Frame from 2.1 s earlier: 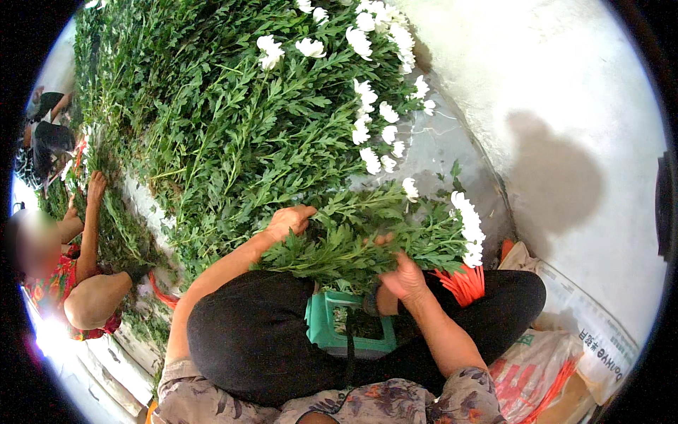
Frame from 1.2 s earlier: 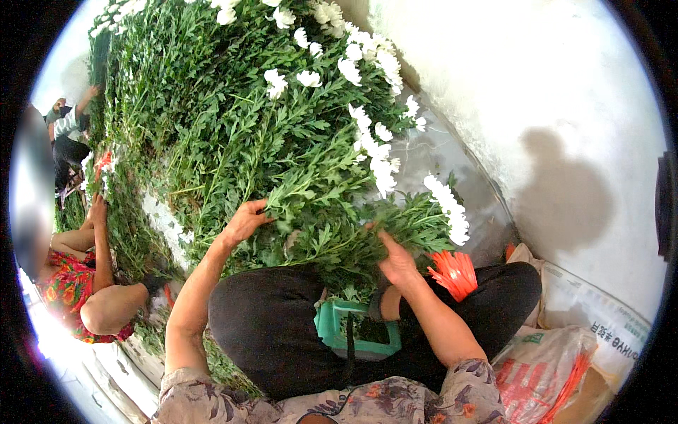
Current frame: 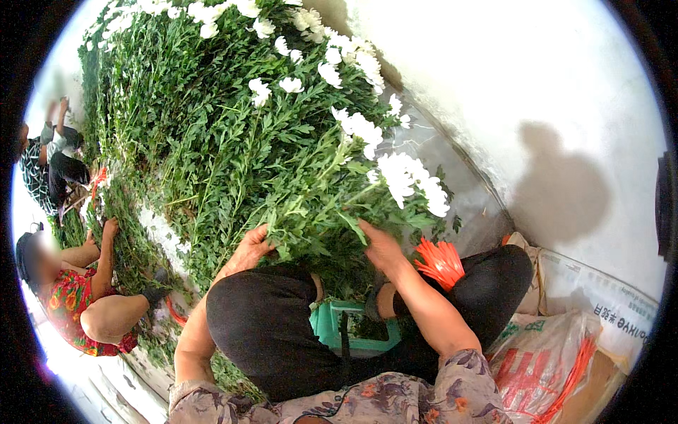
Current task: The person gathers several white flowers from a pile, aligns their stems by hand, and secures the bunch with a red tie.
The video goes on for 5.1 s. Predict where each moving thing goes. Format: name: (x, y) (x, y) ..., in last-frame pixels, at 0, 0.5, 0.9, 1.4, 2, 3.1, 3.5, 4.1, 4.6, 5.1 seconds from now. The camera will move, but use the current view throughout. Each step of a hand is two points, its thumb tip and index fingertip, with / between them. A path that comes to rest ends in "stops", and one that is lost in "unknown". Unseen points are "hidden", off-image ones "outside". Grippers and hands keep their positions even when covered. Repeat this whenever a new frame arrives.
bunch of white chrysanthemums: (355, 223) (340, 213) (338, 230) (337, 233) (336, 215) (358, 234) (357, 247) stops
left hand: (279, 240)/(286, 228) (291, 254)/(300, 237) (298, 263)/(305, 254) (214, 163)/(211, 153) (296, 247)/(305, 226) (285, 203)/(276, 181) (267, 210)/(258, 196) (292, 231)/(288, 219) (276, 220)/(273, 216) (262, 217)/(258, 213)
right hand: (370, 247)/(352, 224) (347, 240)/(342, 235) (346, 224)/(339, 226) (357, 219)/(351, 220) (330, 231)/(329, 231) (364, 244)/(359, 238) (366, 261)/(368, 240) (371, 256)/(375, 239) (374, 240)/(367, 239) (375, 250)/(372, 239)

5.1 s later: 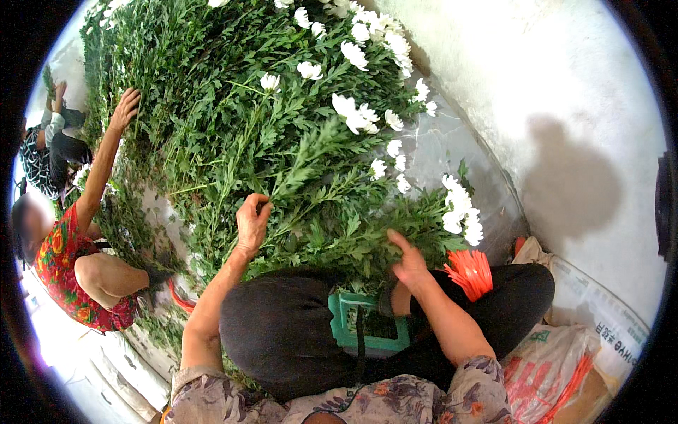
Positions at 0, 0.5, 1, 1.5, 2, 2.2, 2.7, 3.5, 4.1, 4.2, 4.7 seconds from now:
bunch of white chrysanthemums: (371, 240) (366, 240) (366, 227) (365, 209) (367, 218) (373, 229) (369, 223) (371, 202) (390, 186) (382, 184) (389, 200)
left hand: (270, 205)/(266, 201) (290, 225)/(285, 209) (282, 223)/(290, 210) (314, 239)/(331, 213) (321, 199)/(322, 183) (235, 135)/(229, 130) (280, 128)/(275, 103) (326, 149)/(331, 133) (351, 218)/(347, 202) (351, 218)/(341, 209) (268, 219)/(263, 201)
right hand: (389, 244)/(386, 232) (387, 230)/(379, 227) (373, 251)/(370, 224) (358, 240)/(358, 226) (389, 218)/(383, 213) (398, 226)/(392, 219) (391, 216)/(384, 212) (386, 201)/(375, 196) (372, 199)/(377, 181) (365, 228)/(368, 202) (445, 175)/(431, 167)

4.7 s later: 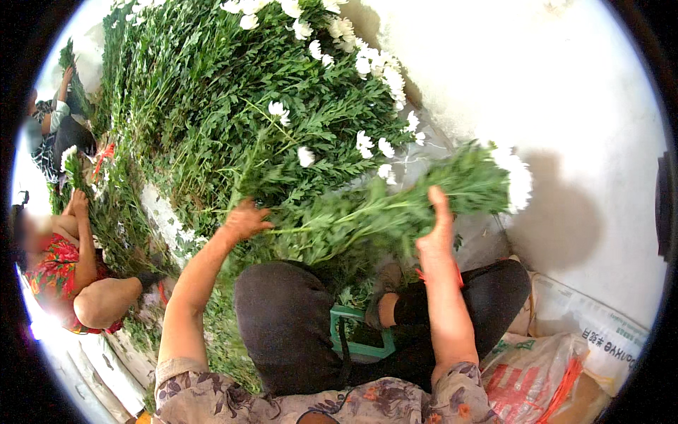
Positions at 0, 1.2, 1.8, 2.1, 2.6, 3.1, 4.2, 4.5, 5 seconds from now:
bunch of white chrysanthemums: (387, 212) (303, 311) (340, 330) (332, 336) (294, 251) (256, 290) (298, 348) (299, 342) (299, 351)
red tie: hidden hidden hidden hidden (507, 273) (515, 270) (293, 318) (306, 303) (328, 324)
left hand: (271, 226)/(268, 209) (284, 344)/(281, 311) (314, 325)/(280, 268) (341, 346)/(317, 306) (294, 296)/(278, 267) (277, 341)/(266, 306) (349, 331)/(337, 314) (342, 330)/(340, 320) (328, 314)/(339, 314)
right hand: (436, 190)/(424, 186) (386, 345)/(378, 325) (456, 376)/(474, 279) (404, 322)/(436, 277) (510, 272)/(500, 264) (536, 280)/(532, 275) (349, 309)/(331, 307) (302, 317)/(305, 301) (344, 343)/(341, 338)

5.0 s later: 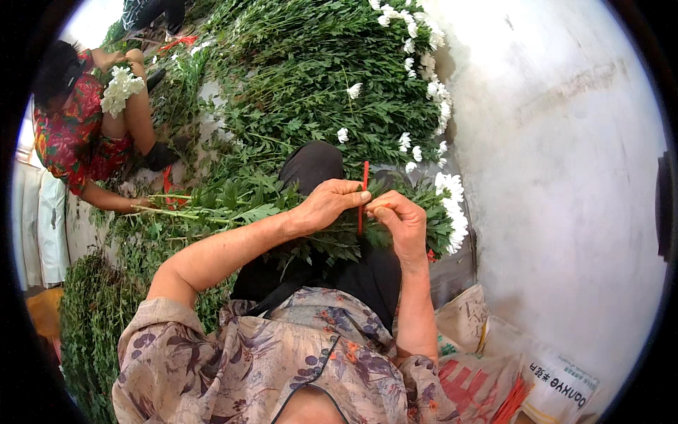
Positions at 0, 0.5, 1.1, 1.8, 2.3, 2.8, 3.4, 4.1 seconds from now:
bunch of white chrysanthemums: (323, 217) (325, 219) (332, 215) (330, 220) (325, 219) (326, 218) (318, 213) (310, 209)
red tie: (363, 197) (348, 204) (364, 204) (356, 220) (355, 215) (352, 225) (359, 207) hidden
left hand: (364, 194)/(367, 203) (351, 207)/(354, 205) (356, 196)/(352, 191) (365, 199)/(361, 200) (356, 216)/(358, 207) (351, 214)/(354, 208) (359, 200)/(361, 189) (369, 215)/(379, 186)
right hand: (375, 209)/(373, 205) (368, 212)/(373, 210) (373, 203)/(374, 198) (375, 233)/(378, 235) (372, 222)/(373, 224) (364, 221)/(367, 215) (373, 206)/(371, 200) (390, 197)/(390, 186)

